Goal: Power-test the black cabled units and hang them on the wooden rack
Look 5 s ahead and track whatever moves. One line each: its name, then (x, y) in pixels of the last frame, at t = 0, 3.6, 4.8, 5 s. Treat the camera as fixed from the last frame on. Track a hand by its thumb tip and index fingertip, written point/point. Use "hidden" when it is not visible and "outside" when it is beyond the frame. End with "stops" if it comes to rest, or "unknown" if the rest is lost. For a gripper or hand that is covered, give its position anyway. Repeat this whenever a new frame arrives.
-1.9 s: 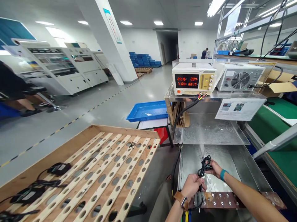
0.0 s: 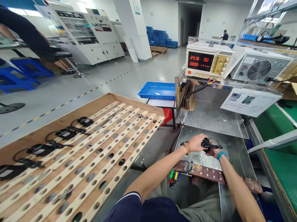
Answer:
black pump motor with cable: hidden hidden (215, 178) (205, 158)
black pump head cover: hidden (226, 153) (221, 157) (212, 151)
left hand: (207, 149)/(208, 139) outside/(261, 214) (224, 191)/(219, 168) (213, 166)/(207, 150)
right hand: (207, 140)/(203, 144) (215, 151)/(221, 147) (230, 157)/(221, 152) (222, 153)/(213, 148)

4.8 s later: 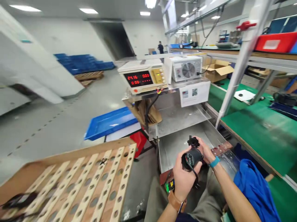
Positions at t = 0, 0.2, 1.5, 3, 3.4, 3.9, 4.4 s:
black pump motor with cable: (191, 159) (183, 151) (182, 139) (183, 144) (183, 144) (182, 143) (182, 140)
black pump head cover: (193, 142) (185, 143) (179, 139) hidden hidden hidden hidden
left hand: (198, 162)/(189, 150) (189, 153)/(180, 145) (194, 180)/(197, 173) (179, 150)/(179, 154) (178, 151)/(179, 155) (179, 151)/(179, 154) (176, 141)/(176, 143)
right hand: (197, 138)/(192, 138) (191, 139)/(186, 139) (180, 139)/(182, 137) (181, 143)/(183, 141) stops

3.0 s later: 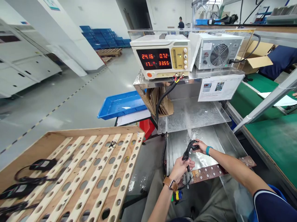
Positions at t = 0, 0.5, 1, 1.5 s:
left hand: (192, 158)/(190, 160) (191, 159)/(189, 161) (193, 159)/(190, 160) (189, 145)/(188, 146)

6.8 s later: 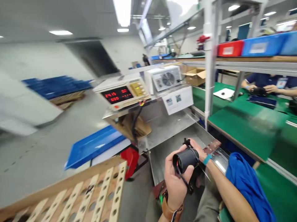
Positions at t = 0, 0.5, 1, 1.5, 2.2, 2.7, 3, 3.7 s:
black pump motor with cable: (185, 160) (161, 156) (164, 155) (166, 147) (169, 152) (171, 151) stops
left hand: (193, 165)/(181, 152) (171, 156)/(161, 150) (170, 160)/(163, 150) (195, 181)/(195, 178) (169, 159)/(167, 159) (171, 161)/(169, 162) (172, 163)/(171, 167) (171, 162)/(171, 169)

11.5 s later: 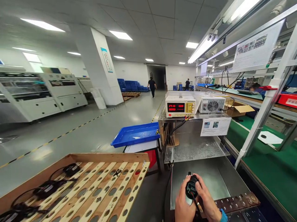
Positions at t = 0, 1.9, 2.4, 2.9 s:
black pump motor with cable: (192, 188) hidden (198, 180) (199, 178)

